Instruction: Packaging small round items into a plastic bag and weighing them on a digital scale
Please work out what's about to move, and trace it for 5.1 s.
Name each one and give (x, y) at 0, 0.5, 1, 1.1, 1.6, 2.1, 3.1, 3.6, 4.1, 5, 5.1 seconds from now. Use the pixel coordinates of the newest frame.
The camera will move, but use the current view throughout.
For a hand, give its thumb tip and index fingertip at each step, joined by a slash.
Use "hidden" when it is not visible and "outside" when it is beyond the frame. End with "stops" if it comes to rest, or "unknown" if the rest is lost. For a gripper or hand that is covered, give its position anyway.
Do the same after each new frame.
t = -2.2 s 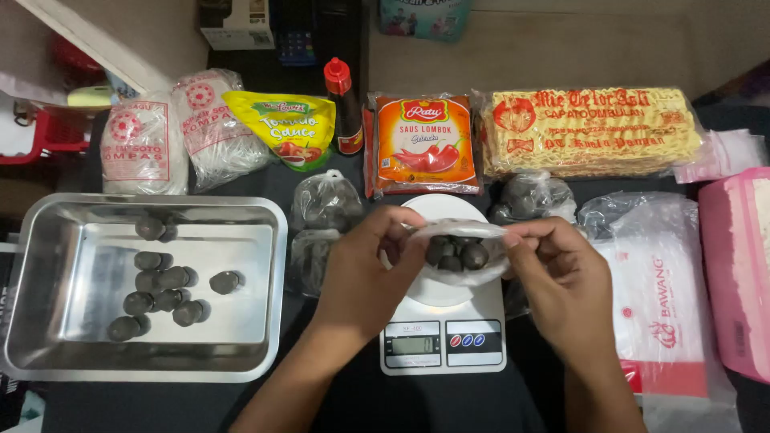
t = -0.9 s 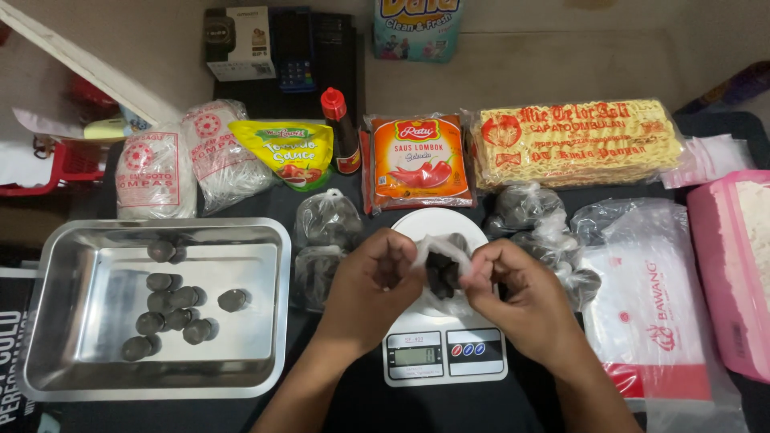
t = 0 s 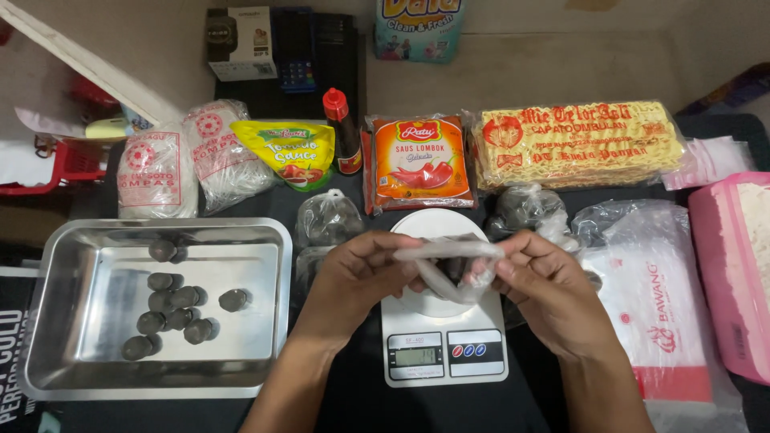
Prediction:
clear plastic bag of dark balls: (448, 269) (452, 289) (463, 256) (466, 252) (455, 259) (445, 265) (454, 262) (452, 267) (441, 251) (446, 239) (444, 240)
left hand: (416, 272)/(417, 245) (404, 285)/(413, 269) (422, 284)/(417, 266) (425, 280)/(428, 262) (422, 272)/(412, 269) (437, 284)/(433, 278) (414, 273)/(424, 249) (430, 271)/(435, 251) (427, 260)/(407, 226) (445, 278)/(428, 222) (450, 282)/(427, 218)
right hand: (501, 266)/(492, 261) (500, 275)/(526, 283) (513, 259)/(527, 258) (514, 260)/(529, 257) (512, 264)/(491, 255) (475, 310)/(472, 299) (520, 254)/(513, 241) (495, 268)/(485, 246) (458, 282)/(446, 255) (450, 284)/(470, 217) (450, 279)/(465, 214)

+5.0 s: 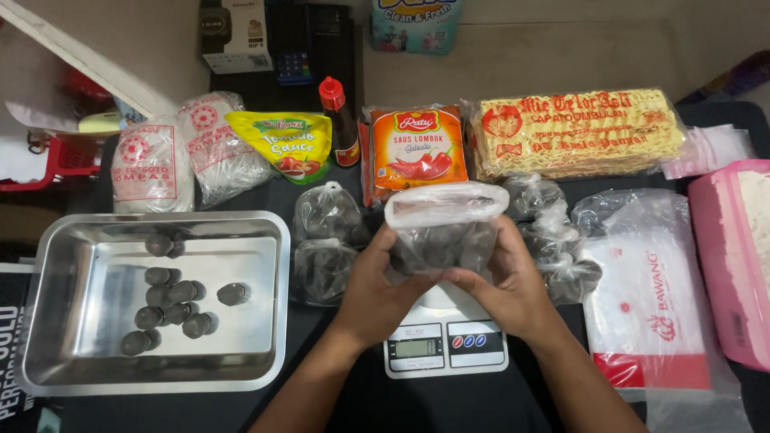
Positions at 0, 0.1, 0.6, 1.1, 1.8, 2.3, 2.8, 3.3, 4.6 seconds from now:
left hand: (444, 270)/(427, 214) (450, 274)/(426, 209) (432, 263)/(420, 215) (444, 260)/(425, 202) (446, 256)/(418, 201) (455, 272)/(409, 193) (437, 263)/(420, 201) (435, 262)/(426, 218) (430, 245)/(427, 218)
right hand: (449, 276)/(469, 208) (449, 271)/(465, 205) (460, 270)/(461, 214) (447, 276)/(454, 210) (460, 264)/(476, 205) (462, 265)/(489, 205) (454, 271)/(486, 203) (463, 270)/(476, 210) (472, 238)/(468, 233)

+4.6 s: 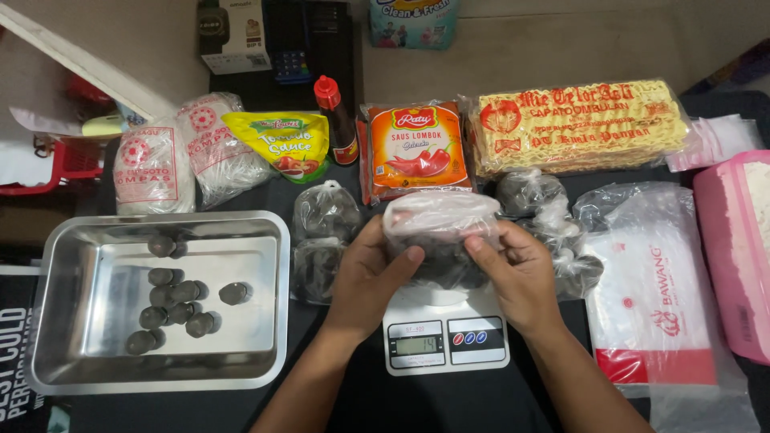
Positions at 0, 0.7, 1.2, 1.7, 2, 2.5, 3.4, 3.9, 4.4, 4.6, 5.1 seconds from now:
clear plastic bag of dark balls: (442, 239) (446, 246) (454, 259) (454, 251) (461, 270) (453, 258) (441, 228) (440, 242) (438, 247) (438, 252) (442, 258)
left hand: (425, 243)/(422, 216) (420, 255)/(411, 248) (440, 274)/(423, 226) (457, 293)/(452, 244) (462, 289)/(455, 238) (431, 257)/(437, 244) (407, 254)/(418, 228) (400, 283)/(412, 267) (398, 303)/(419, 289) (411, 315)/(416, 308) (410, 320)/(428, 300)
right hand: (468, 235)/(464, 229) (474, 246)/(454, 219) (481, 243)/(472, 242) (482, 246)/(474, 231) (468, 262)/(468, 241) (478, 243)/(475, 235) (473, 250)/(480, 226) (502, 286)/(491, 266) (494, 299)/(489, 279) (490, 302)/(490, 297) (487, 295)/(495, 304)

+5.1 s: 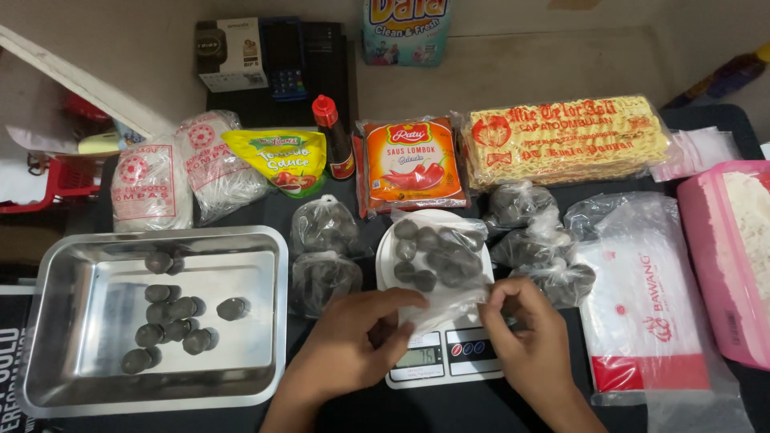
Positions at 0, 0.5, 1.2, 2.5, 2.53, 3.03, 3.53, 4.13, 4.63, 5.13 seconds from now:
clear plastic bag of dark balls: (440, 268) (438, 263) (446, 270) (448, 259) (450, 259) (448, 259) (445, 273) (433, 289) (435, 294) (438, 297)
left hand: (411, 329)/(428, 309) (409, 313)/(436, 291) (414, 329)/(440, 271) (424, 320)/(417, 310) (422, 319)/(414, 307) (413, 319)/(414, 308) (421, 323)/(447, 291) (424, 306)/(444, 285) (431, 300)/(442, 282) (418, 295)/(438, 282)
right hand: (485, 304)/(493, 312) (451, 345)/(431, 319) (441, 392)/(429, 377) (488, 308)/(508, 319) (489, 308)/(509, 321) (499, 301)/(498, 291) (498, 316)/(470, 291) (502, 351)/(496, 330) (517, 390)/(525, 336) (580, 428)/(586, 398)

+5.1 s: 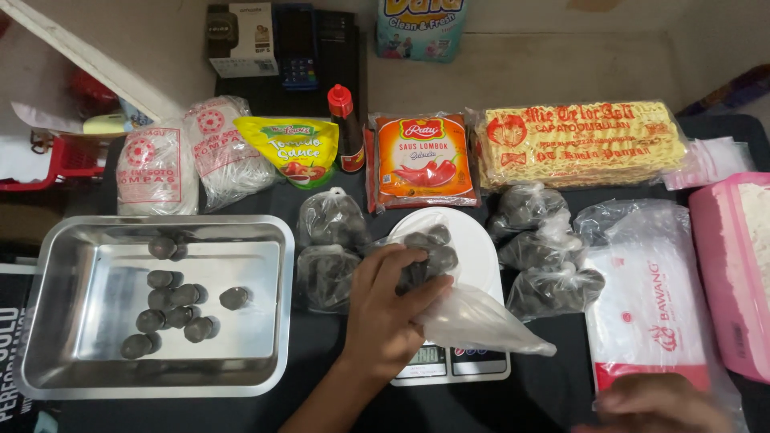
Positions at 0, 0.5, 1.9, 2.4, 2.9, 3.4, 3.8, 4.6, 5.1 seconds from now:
clear plastic bag of dark balls: (445, 296) (448, 298) (446, 299) (450, 305) (444, 322) (455, 339) (458, 333) (455, 355) (456, 367)
left hand: (424, 292)/(446, 281) (427, 300)/(445, 283) (432, 295)/(442, 283) (435, 291)/(444, 276) (426, 325)/(434, 287) (433, 362)/(447, 301) (403, 334)/(437, 299) (416, 332)/(437, 317) (419, 372)/(437, 370)
right hand: outside/(589, 403) (446, 371)/(434, 368) (486, 373)/(470, 373) (473, 402)/(473, 395) (535, 373)/(503, 374) (442, 384)/(458, 384) (507, 374)/(489, 356) (533, 389)/(518, 356) (515, 378)/(497, 353)

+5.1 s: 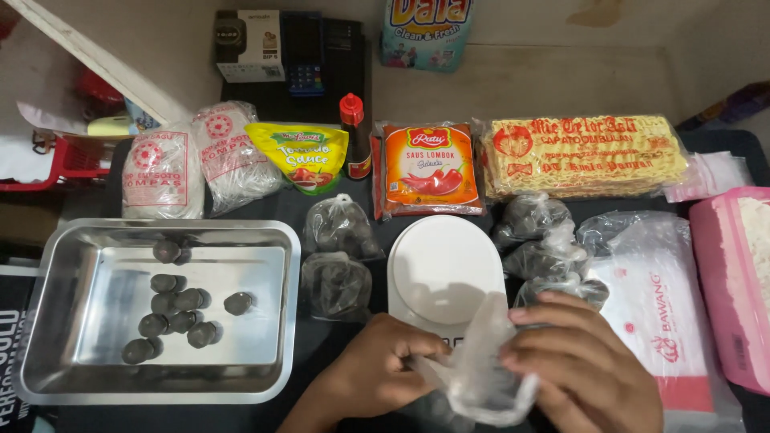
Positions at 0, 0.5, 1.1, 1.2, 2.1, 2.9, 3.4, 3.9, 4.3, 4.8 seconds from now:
clear plastic bag of dark balls: (469, 373) (471, 366) (480, 361) (481, 364) (472, 371) (487, 367) (486, 367) (488, 368) (485, 359) (469, 356)
left hand: (431, 377)/(449, 376) (462, 377)/(465, 395) (462, 369)/(464, 388) (463, 368)/(467, 390) (461, 369)/(458, 393) (461, 384)/(455, 400) (454, 386)/(445, 406) (455, 386)/(444, 408) (454, 386)/(443, 408) (455, 383)/(444, 399)
right hand: (531, 384)/(513, 358) (543, 344)/(567, 311) (609, 303)/(585, 306) (620, 297)/(595, 305) (490, 334)/(476, 282) (578, 279)/(574, 271) (564, 287)/(543, 285) (564, 301)/(540, 302) (518, 346)/(529, 285) (525, 292)/(530, 283)

